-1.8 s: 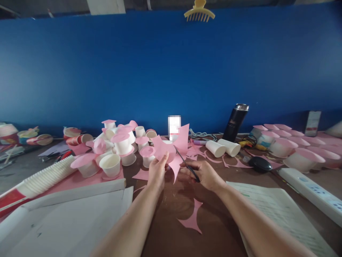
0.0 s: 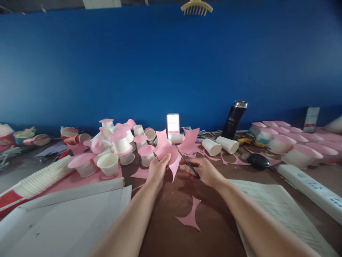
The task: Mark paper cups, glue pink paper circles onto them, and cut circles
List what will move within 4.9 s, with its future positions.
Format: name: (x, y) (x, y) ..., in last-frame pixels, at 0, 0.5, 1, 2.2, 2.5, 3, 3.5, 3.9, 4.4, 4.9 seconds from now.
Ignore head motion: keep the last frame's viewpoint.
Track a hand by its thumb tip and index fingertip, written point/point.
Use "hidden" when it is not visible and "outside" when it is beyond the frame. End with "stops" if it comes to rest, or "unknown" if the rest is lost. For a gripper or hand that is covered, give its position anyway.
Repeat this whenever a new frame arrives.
black-handled scissors: (189, 165) (189, 165) (190, 165) (197, 153) (198, 151) (199, 153) (185, 166) stops
pink paper circle cutout: (167, 151) (166, 151) (166, 152) (177, 154) (183, 162) (181, 158) (167, 152) (169, 154) stops
large pink paper offcut: (189, 141) (189, 143) (190, 149) (193, 134) (204, 140) (204, 139) (195, 149) stops
left hand: (171, 153)/(171, 157) (171, 153)/(170, 156) (170, 152)/(168, 158) (179, 159)/(179, 155) (185, 165)/(184, 165) (182, 159)/(181, 156) (170, 153)/(170, 153) (172, 153)/(171, 152) stops
right hand: (181, 169)/(179, 164) (181, 168)/(179, 165) (181, 168)/(180, 167) (190, 154)/(188, 150) (190, 156)/(192, 156) (190, 153)/(191, 152) (178, 167)/(175, 165) (179, 167)/(176, 165) (178, 167)/(178, 168) (178, 167)/(178, 168)

